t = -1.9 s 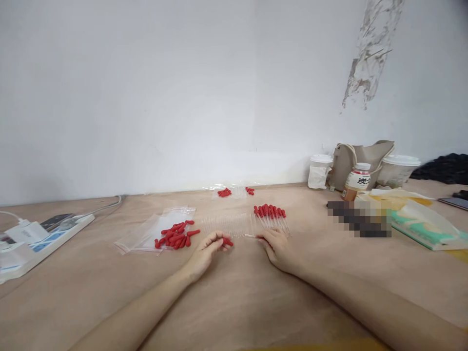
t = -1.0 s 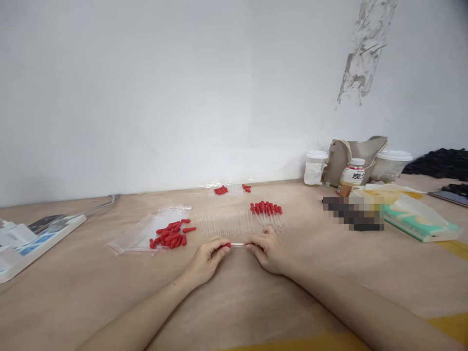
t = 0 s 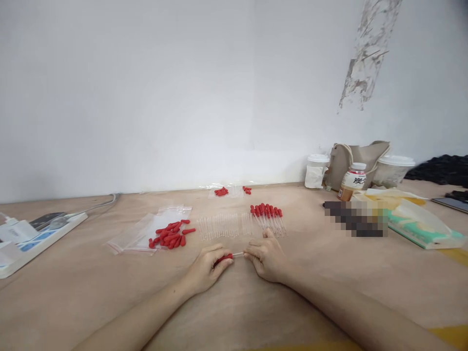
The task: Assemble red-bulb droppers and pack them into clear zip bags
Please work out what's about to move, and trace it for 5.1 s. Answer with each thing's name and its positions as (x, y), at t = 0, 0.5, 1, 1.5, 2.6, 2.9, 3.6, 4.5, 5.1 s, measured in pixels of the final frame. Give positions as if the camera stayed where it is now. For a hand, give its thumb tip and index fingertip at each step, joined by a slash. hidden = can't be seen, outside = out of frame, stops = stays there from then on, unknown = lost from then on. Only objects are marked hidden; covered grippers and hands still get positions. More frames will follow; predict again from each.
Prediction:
red rubber bulb: (227, 256) (224, 251) (249, 213) (245, 204) (249, 212) hidden hidden hidden hidden
clear glass dropper tube: (239, 254) (235, 251) (255, 222) (247, 215) hidden hidden hidden hidden hidden
red rubber bulb: (189, 231) (189, 231) (189, 231) (189, 231) (189, 231) (196, 235) (215, 246) (219, 255) (216, 259)
clear glass dropper tube: hidden hidden hidden hidden hidden hidden (234, 241) (234, 252) (230, 256)
left hand: (232, 258)/(234, 265) (226, 253)/(231, 248) (225, 255)/(228, 252) (225, 254)/(228, 254) (225, 256)/(229, 254) (201, 233)/(202, 235) (216, 244)/(216, 244) (224, 257)/(227, 262) (224, 260)/(225, 264)
right hand: (249, 253)/(250, 260) (245, 253)/(246, 257) (257, 222)/(259, 232) (250, 216)/(252, 220) (250, 221)/(252, 224) (249, 221)/(251, 225) (245, 244)/(240, 246) (243, 248)/(240, 253) (240, 254)/(243, 262)

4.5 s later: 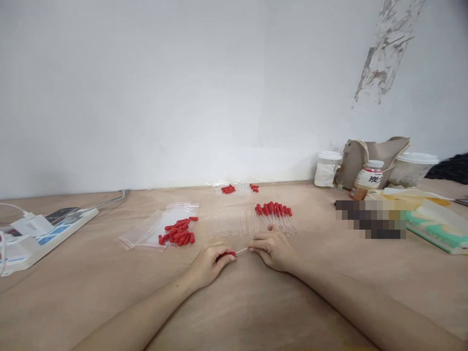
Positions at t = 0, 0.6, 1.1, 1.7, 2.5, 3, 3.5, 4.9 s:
red rubber bulb: (230, 253) (227, 257) (226, 250) (259, 210) hidden hidden hidden hidden
clear glass dropper tube: (244, 251) (240, 254) (239, 250) (265, 217) hidden hidden hidden hidden
red rubber bulb: (194, 218) (194, 218) (194, 218) (194, 218) (194, 218) (198, 212) (202, 207) (230, 256)
clear glass dropper tube: hidden hidden hidden hidden hidden (252, 228) (249, 236) (242, 251)
left hand: (235, 255)/(237, 260) (235, 258)/(235, 262) (232, 252)/(234, 251) (228, 252)/(231, 248) (228, 252)/(231, 249) (201, 221)/(200, 225) (207, 202)/(207, 200) (233, 255)/(236, 261)
right hand: (253, 247)/(250, 252) (250, 252)/(253, 260) (248, 253)/(249, 257) (268, 215)/(270, 223) (259, 221)/(260, 222) (262, 231)/(258, 232) (262, 240)/(254, 239) (252, 246)/(248, 252)

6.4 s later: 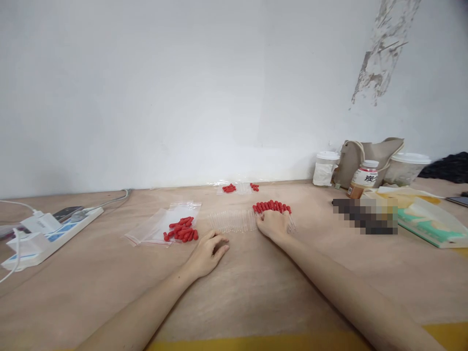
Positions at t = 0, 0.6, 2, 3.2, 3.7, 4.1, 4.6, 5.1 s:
pile of red rubber bulbs: (181, 231) (181, 231) (199, 226) stops
clear glass dropper tube: hidden hidden hidden (263, 224) (246, 239) (246, 241) (245, 243) (245, 247)
left hand: (227, 246)/(231, 244) (228, 245)/(231, 243) (207, 233)/(201, 214) (210, 240)/(205, 244) (234, 243)/(237, 242) (234, 242)/(238, 244) (238, 245)/(240, 251) (238, 249)/(241, 253)
right hand: (261, 215)/(263, 223) (255, 215)/(256, 217) (272, 225)/(275, 231) (272, 229)/(269, 230) (257, 241)/(254, 244) (256, 242)/(253, 245) (255, 241)/(254, 245) (252, 246)/(256, 254)

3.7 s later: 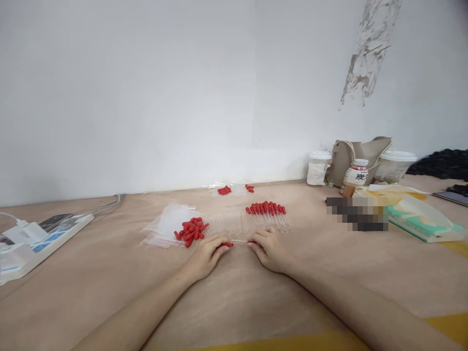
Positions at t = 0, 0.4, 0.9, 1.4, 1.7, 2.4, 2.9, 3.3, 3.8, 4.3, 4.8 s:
red rubber bulb: (227, 244) (227, 242) (229, 248) (231, 251) (230, 250) (249, 207) hidden hidden hidden hidden hidden
clear glass dropper tube: (241, 241) (240, 243) (240, 245) (240, 250) (238, 251) (253, 216) hidden hidden hidden hidden hidden
red rubber bulb: hidden hidden hidden hidden hidden (206, 245) (207, 244) (204, 241) (231, 238) (232, 243) (232, 248)
clear glass dropper tube: hidden hidden hidden hidden hidden hidden hidden hidden (250, 233) (244, 241) (243, 246)
left hand: (228, 246)/(232, 245) (228, 245)/(232, 246) (232, 248)/(234, 254) (232, 252)/(236, 256) (229, 250)/(238, 239) (211, 245)/(212, 243) (209, 245)/(211, 240) (206, 241)/(211, 237) (232, 240)/(236, 239) (235, 244)/(239, 245) (235, 248)/(238, 252)
right hand: (252, 242)/(249, 246) (251, 244)/(248, 247) (250, 242)/(248, 247) (247, 248)/(250, 256) (246, 251)/(250, 258) (253, 213)/(257, 219) (248, 215)/(252, 218) (245, 216)/(247, 219) (258, 233)/(253, 233) (253, 241)/(248, 244) (253, 243)/(248, 247)

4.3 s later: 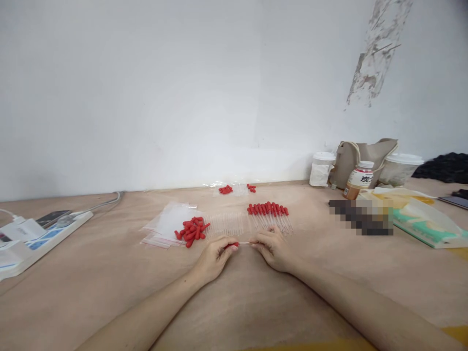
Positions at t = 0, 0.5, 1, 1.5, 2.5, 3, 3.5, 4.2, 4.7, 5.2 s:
red rubber bulb: (234, 245) (234, 250) (231, 255) (237, 241) (250, 210) hidden hidden hidden hidden hidden
clear glass dropper tube: (246, 244) (246, 248) (243, 253) (249, 243) (251, 218) hidden hidden hidden hidden hidden
red rubber bulb: hidden hidden hidden hidden hidden hidden hidden (221, 243) (226, 254) (223, 256)
clear glass dropper tube: hidden hidden hidden hidden hidden hidden (255, 223) (237, 241) (237, 248) (236, 252)
left hand: (237, 246)/(242, 248) (238, 251)/(240, 255) (238, 255)/(239, 260) (228, 249)/(238, 236) (231, 255)/(232, 258) (210, 228)/(208, 227) (213, 220)/(213, 220) (226, 247)/(229, 242) (230, 253)/(233, 256) (230, 256)/(231, 258)
right hand: (255, 243)/(251, 247) (255, 246)/(250, 250) (251, 251)/(249, 257) (255, 241)/(257, 246) (248, 219)/(252, 223) (255, 220)/(257, 221) (261, 228)/(256, 225) (248, 244)/(246, 247) (247, 244)/(246, 250) (244, 250)/(246, 258)

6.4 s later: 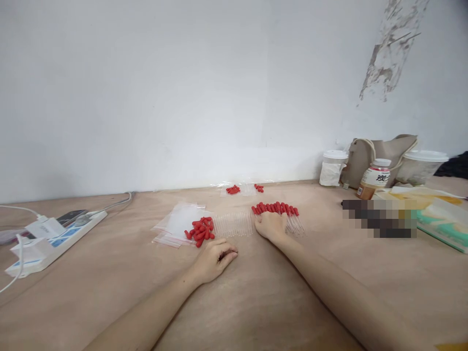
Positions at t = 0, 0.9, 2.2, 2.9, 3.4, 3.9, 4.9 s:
red rubber bulb: hidden hidden (233, 247) (234, 257) (233, 258) (258, 208) (253, 210)
clear glass dropper tube: hidden hidden (248, 246) (249, 254) (247, 256) (266, 219) hidden
left hand: (236, 252)/(239, 255) (225, 239)/(225, 238) (239, 250)/(237, 254) (242, 259)/(241, 262) (243, 260)/(242, 262) (232, 254)/(233, 240) (233, 255)/(235, 247)
right hand: (257, 214)/(263, 222) (249, 220)/(253, 223) (262, 248)/(254, 248) (260, 251)/(257, 257) (256, 254)/(257, 262) (268, 220)/(272, 232) (250, 221)/(253, 224)

